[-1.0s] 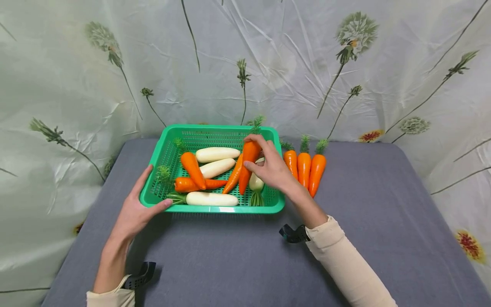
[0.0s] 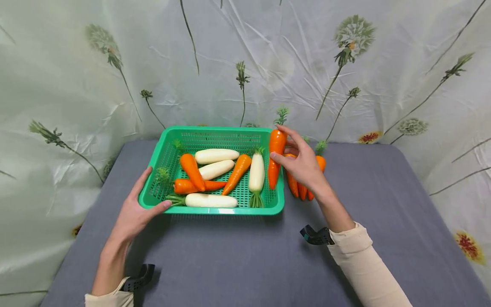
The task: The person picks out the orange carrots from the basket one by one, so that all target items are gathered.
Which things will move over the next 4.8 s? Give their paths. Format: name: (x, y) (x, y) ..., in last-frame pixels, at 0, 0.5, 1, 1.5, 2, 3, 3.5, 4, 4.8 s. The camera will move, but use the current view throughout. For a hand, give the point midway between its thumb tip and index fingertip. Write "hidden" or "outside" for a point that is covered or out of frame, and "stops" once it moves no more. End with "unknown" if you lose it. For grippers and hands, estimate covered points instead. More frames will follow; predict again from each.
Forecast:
orange carrot: (276, 155) (295, 154) (309, 159) (319, 166) (323, 172) (327, 177) stops
right hand: (272, 140) (293, 139) (310, 145) (321, 153) (325, 160) (329, 167) (330, 168) (334, 169) (313, 158)

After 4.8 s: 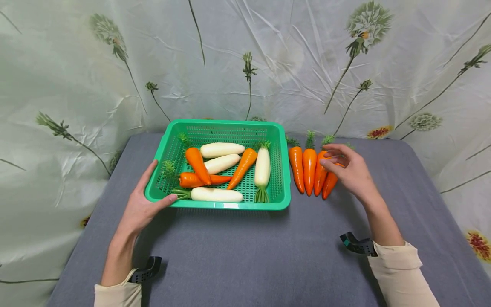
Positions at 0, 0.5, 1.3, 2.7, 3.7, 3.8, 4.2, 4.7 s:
right hand: (321, 154) (301, 152) (273, 152) (245, 155) (236, 162) stops

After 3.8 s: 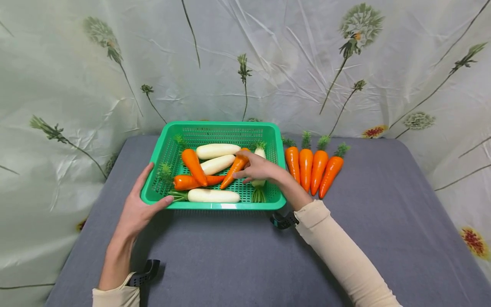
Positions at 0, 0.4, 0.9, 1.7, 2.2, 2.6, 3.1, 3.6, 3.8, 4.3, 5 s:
orange carrot: (236, 167) (235, 164) (234, 161) (234, 155) (234, 157) (237, 153) (241, 154) (237, 162) (236, 158) (244, 150) (264, 143)
right hand: (232, 163) (232, 165) (232, 164) (231, 159) (228, 158) (229, 155) (232, 155) (228, 164) (225, 161) (234, 153) (256, 145)

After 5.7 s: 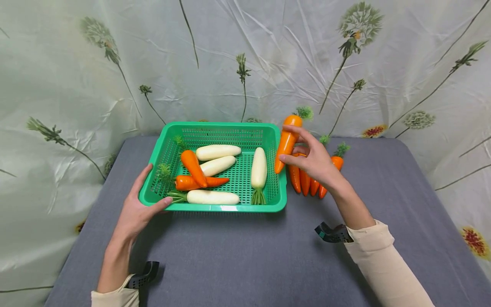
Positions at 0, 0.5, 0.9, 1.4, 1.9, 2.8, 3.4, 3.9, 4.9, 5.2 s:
orange carrot: (288, 142) (304, 142) (313, 147) (329, 158) (340, 170) (339, 179) (341, 178) (341, 176) (336, 180) (336, 180)
right hand: (280, 142) (296, 143) (307, 147) (323, 158) (337, 169) (335, 177) (339, 176) (341, 174) (315, 155) (300, 150)

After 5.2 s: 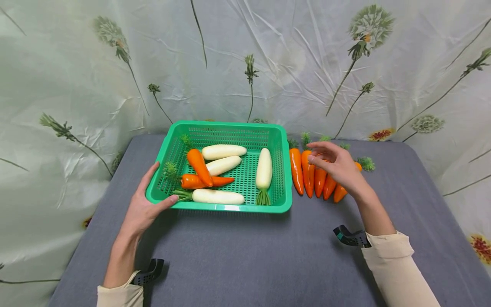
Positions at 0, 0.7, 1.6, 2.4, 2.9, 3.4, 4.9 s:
orange carrot: (199, 166) (199, 166) (199, 166) (199, 166) (200, 166) (202, 167) (246, 139)
right hand: (306, 152) (274, 152) (233, 156) (207, 167) (200, 172) (201, 172) (241, 145)

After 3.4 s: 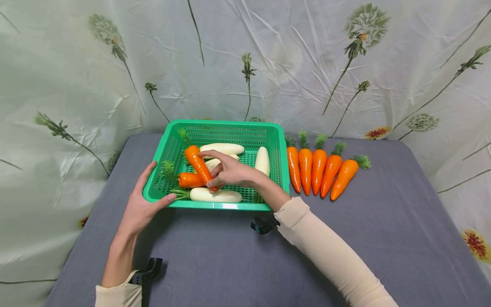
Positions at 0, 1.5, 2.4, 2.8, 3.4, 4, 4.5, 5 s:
orange carrot: (199, 165) (244, 138) (287, 133) (307, 134) (330, 148) (350, 164) (358, 171) (360, 177)
right hand: (199, 171) (238, 143) (285, 139) (304, 140) (327, 153) (348, 165) (356, 173) (356, 178)

